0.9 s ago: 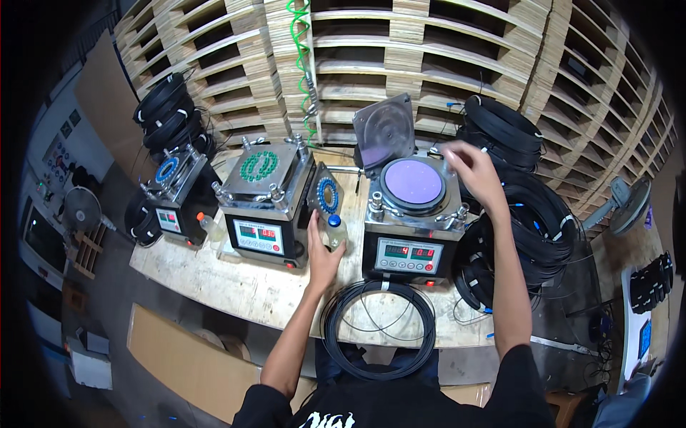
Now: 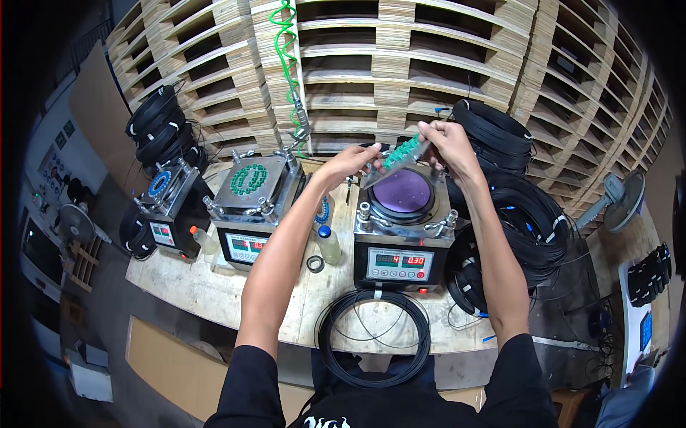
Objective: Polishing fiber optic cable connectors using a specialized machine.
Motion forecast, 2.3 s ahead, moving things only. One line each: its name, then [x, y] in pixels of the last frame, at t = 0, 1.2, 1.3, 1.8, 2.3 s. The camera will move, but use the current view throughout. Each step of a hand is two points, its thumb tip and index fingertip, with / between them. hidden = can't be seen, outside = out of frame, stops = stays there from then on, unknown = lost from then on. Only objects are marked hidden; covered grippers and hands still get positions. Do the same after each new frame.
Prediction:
square metal polishing fixture with green connectors: [398, 159] [405, 183] stops
left hand: [381, 148]/[382, 161] [372, 181]/[367, 172] [373, 183]/[368, 176] [348, 197]/[346, 189] [362, 306]/[355, 293]
right hand: [421, 123]/[424, 142] [433, 180]/[438, 164] [432, 181]/[438, 167] [449, 194]/[449, 184] [398, 303]/[412, 297]

